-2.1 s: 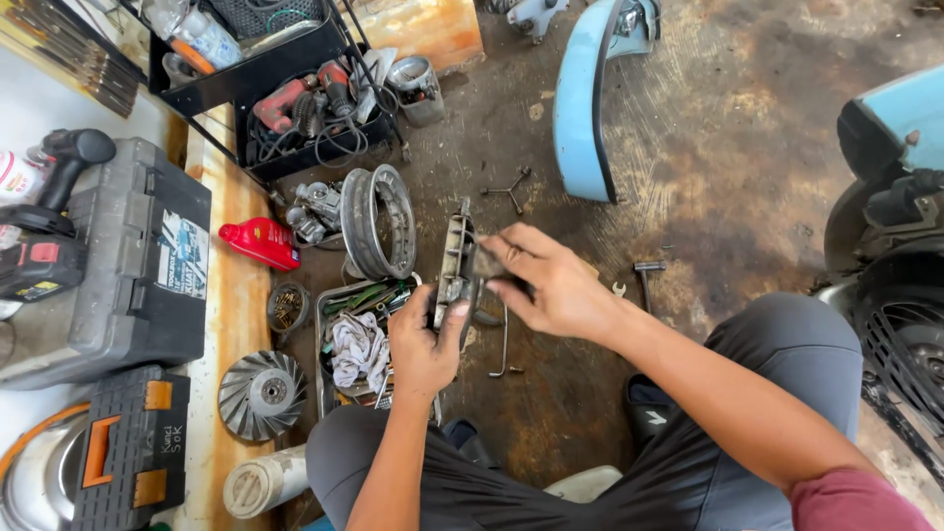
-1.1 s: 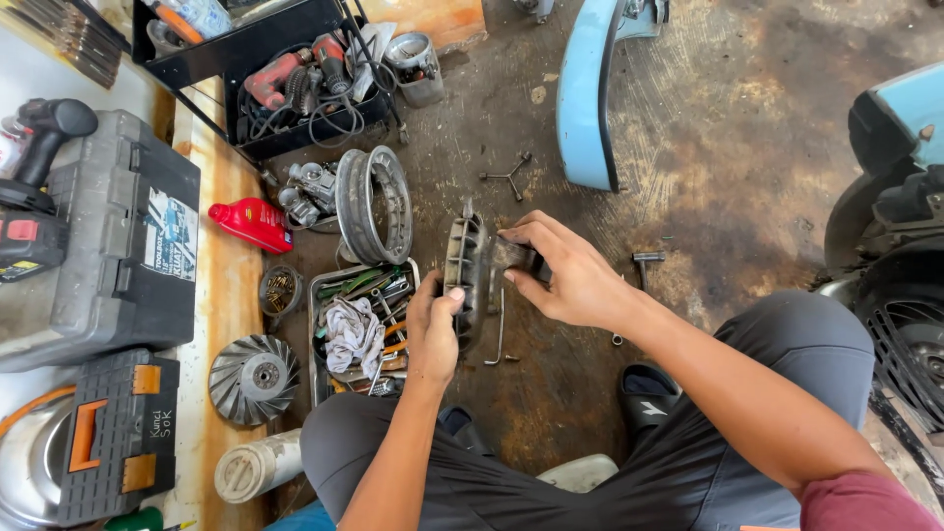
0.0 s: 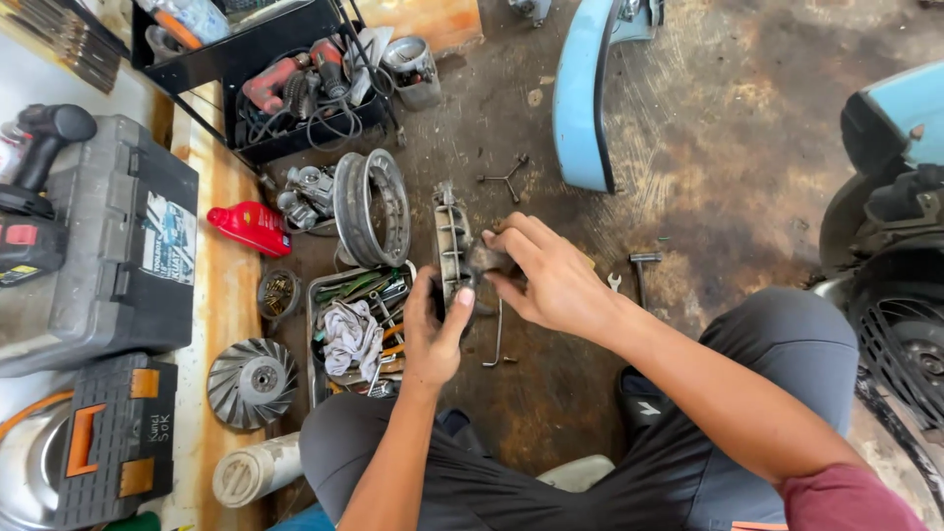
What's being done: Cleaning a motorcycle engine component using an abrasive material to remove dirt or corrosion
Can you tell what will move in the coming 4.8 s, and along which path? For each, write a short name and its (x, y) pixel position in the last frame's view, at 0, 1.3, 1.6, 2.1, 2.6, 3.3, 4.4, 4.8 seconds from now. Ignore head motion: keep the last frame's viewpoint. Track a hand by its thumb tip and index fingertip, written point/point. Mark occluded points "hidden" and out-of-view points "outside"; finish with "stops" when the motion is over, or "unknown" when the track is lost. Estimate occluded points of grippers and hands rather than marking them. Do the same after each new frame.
round finned metal engine cover: (454, 263) (470, 301) (463, 281) (462, 276) (455, 266) (458, 271) (465, 289) (466, 290)
strip of sandpaper: (491, 260) (513, 246) (498, 254) (482, 252) (473, 265) (481, 261) (502, 218) (483, 249)
left hand: (469, 292)/(461, 287) (426, 264)/(434, 279) (433, 276)/(451, 283) (435, 277)/(449, 291) (435, 274)/(441, 288) (437, 277)/(450, 283) (425, 284)/(440, 294) (431, 282)/(448, 291)
right hand: (492, 279)/(496, 251) (513, 265)/(505, 234) (495, 275)/(493, 247) (487, 274)/(481, 249) (475, 293)/(468, 262) (484, 277)/(476, 260) (505, 240)/(498, 203) (491, 266)/(481, 229)

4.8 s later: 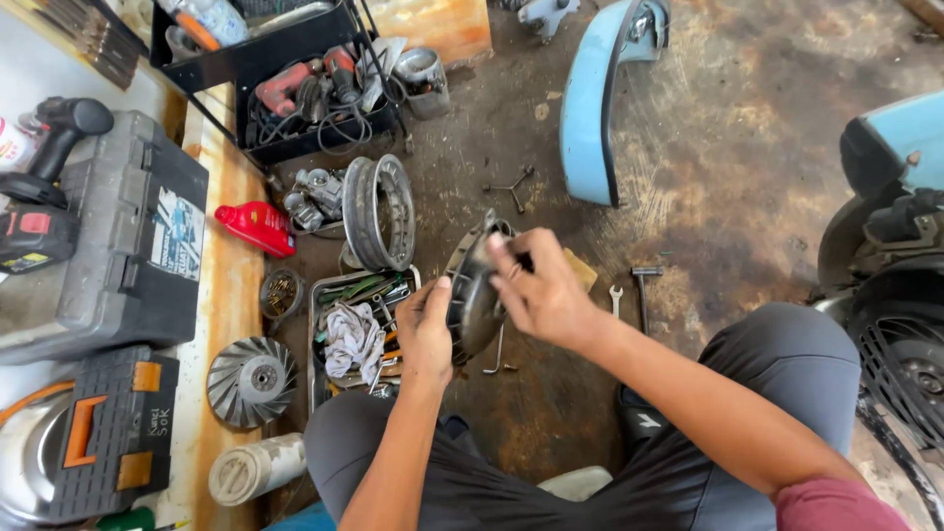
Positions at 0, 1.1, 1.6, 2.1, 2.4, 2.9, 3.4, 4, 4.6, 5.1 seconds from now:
strip of sandpaper: (494, 252) (500, 248) (493, 248) (505, 237) (508, 236) (560, 221) (563, 215) (524, 220) (515, 235) (531, 215)
right hand: (501, 269)/(493, 232) (505, 273)/(494, 242) (497, 270)/(493, 249) (504, 254)/(504, 210) (513, 246)/(508, 218) (523, 243)/(489, 221) (546, 228)/(511, 203) (527, 231)/(517, 198) (514, 256)/(506, 215) (530, 236)/(527, 190)

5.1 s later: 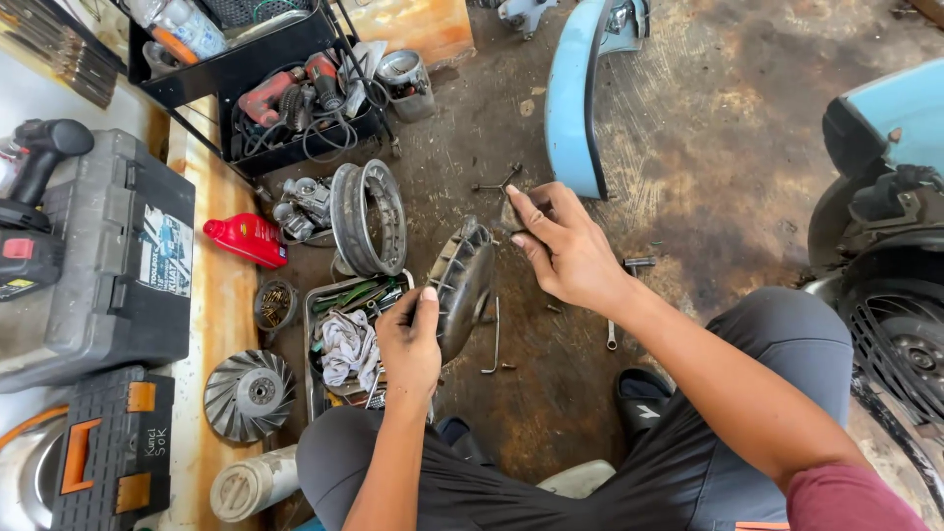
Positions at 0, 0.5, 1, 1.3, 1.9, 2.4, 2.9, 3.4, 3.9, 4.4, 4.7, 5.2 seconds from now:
round finned metal engine cover: (460, 291) (460, 285) (445, 272) (451, 272) (468, 324) (463, 297) (456, 276) (451, 271) (441, 265) (449, 260) (454, 260) (463, 266)
strip of sandpaper: (515, 215) (492, 238) (506, 230) (503, 240) (506, 231) (496, 254) (486, 272) (482, 280) (514, 247) (503, 253) (502, 253) (498, 276)
left hand: (429, 293)/(445, 305) (434, 289)/(451, 302) (428, 289)/(436, 293) (432, 291)/(440, 293) (470, 280)/(448, 294) (482, 307)/(472, 295) (480, 305)/(463, 301) (484, 301)/(463, 301) (468, 300)/(452, 301) (465, 302)/(452, 304) (467, 302)/(451, 307) (475, 304)/(460, 313)
right hand: (515, 236)/(509, 190) (502, 250)/(488, 221) (509, 254)/(504, 213) (511, 259)/(503, 224) (514, 248)/(507, 213) (502, 272)/(491, 237) (489, 289)/(493, 264) (482, 296)/(486, 279) (523, 269)/(527, 242) (501, 270)/(502, 243) (503, 272)/(503, 250) (498, 297)/(499, 272)

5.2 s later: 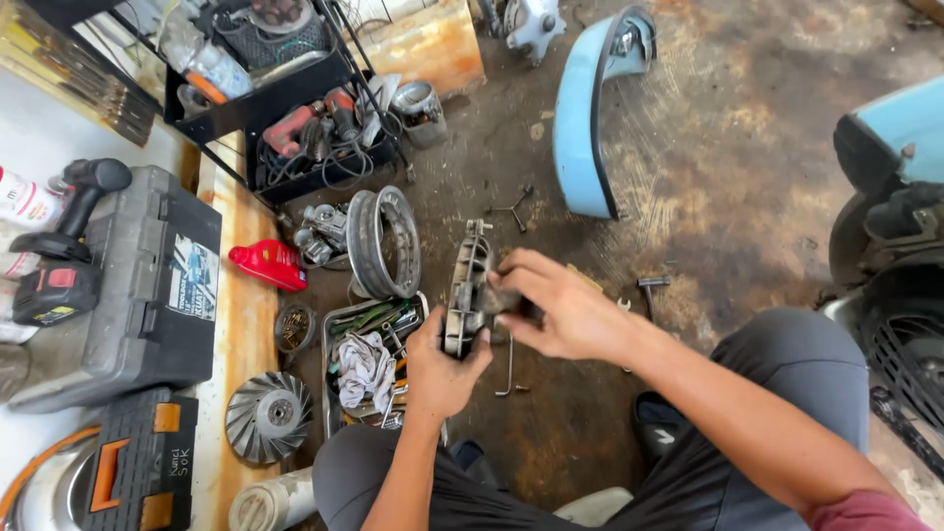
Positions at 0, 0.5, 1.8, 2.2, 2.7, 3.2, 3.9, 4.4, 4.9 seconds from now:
round finned metal engine cover: (469, 289) (474, 304) (472, 294) (472, 296) (472, 306) (470, 319) (464, 291) stops
strip of sandpaper: (503, 298) (535, 237) (498, 269) (497, 267) (538, 235) (522, 243) (493, 298) (495, 305) (492, 295)
left hand: (481, 326)/(466, 335) (479, 331)/(466, 333) (481, 327)/(466, 338) (479, 327)/(466, 340) (470, 323)/(458, 340) (443, 319)/(448, 319) (467, 328)/(449, 316) (471, 329)/(459, 323) (475, 328)/(460, 325)
right hand: (503, 319)/(504, 294) (534, 256)/(536, 225) (505, 291)/(497, 264) (504, 292)/(495, 264) (533, 257)/(530, 211) (521, 264)/(514, 221) (486, 317)/(485, 279) (494, 325)/(491, 292) (490, 319)/(488, 285)

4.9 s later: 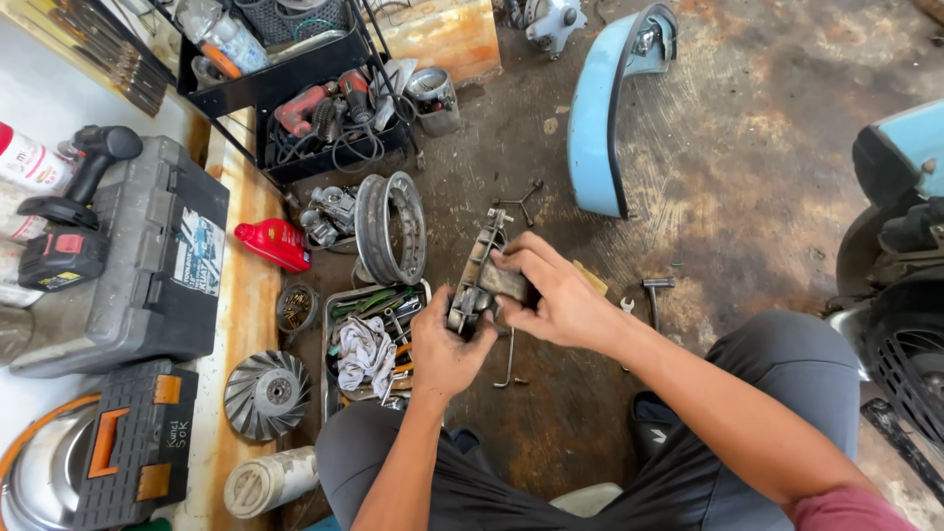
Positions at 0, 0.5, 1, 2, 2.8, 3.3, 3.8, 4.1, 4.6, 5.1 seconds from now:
strip of sandpaper: (504, 280) (526, 247) (515, 263) (508, 286) (491, 275) (522, 240) (499, 287) (496, 281) (505, 268) (505, 273)
left hand: (485, 312)/(471, 308) (478, 303)/(464, 302) (443, 298)/(465, 291) (452, 283)/(468, 309) (443, 281)/(461, 301) (440, 281)/(442, 273) (444, 286)/(456, 281) (446, 284)/(451, 280) (449, 267)/(437, 270) (454, 269)/(445, 269)
right hand: (501, 303)/(502, 270) (519, 269)/(519, 225) (509, 282)/(510, 243) (500, 300)/(504, 282) (483, 295)/(501, 277) (513, 253)/(529, 236) (498, 304)/(504, 279) (492, 298)/(501, 275) (508, 279)/(506, 260) (508, 286)/(501, 258)

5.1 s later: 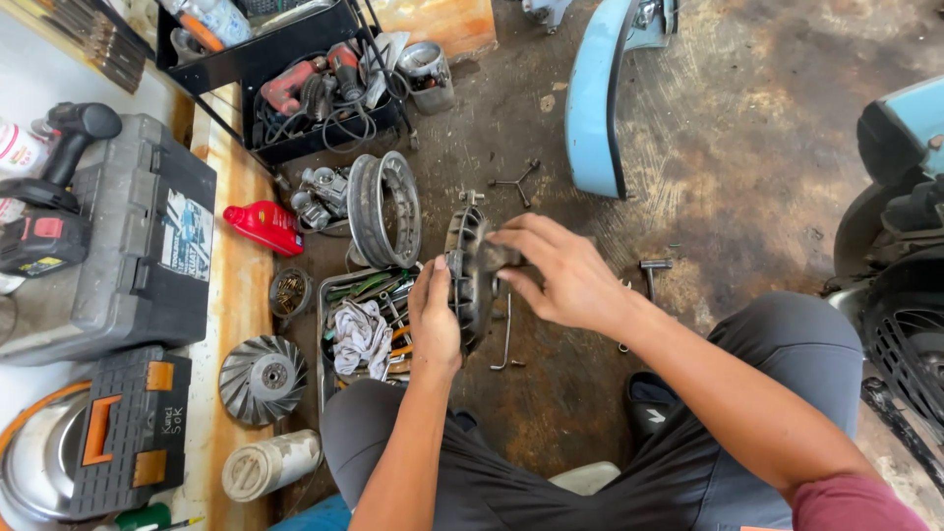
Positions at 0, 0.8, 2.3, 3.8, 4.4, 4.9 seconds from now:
round finned metal engine cover: (469, 276) (468, 278) (462, 287) (460, 289) (462, 295) (462, 282)
strip of sandpaper: (500, 257) (497, 267) (512, 232) (524, 235) (551, 244) (485, 284)
left hand: (446, 252)/(437, 253) (440, 257)/(439, 256) (445, 247)/(436, 260) (434, 252)/(465, 278) (442, 240)/(438, 254) (442, 254)/(461, 277)
right hand: (502, 270)/(496, 241) (504, 281)/(492, 253) (495, 276)/(478, 257) (498, 292)/(475, 286) (498, 280)/(490, 268) (491, 300)/(490, 282)

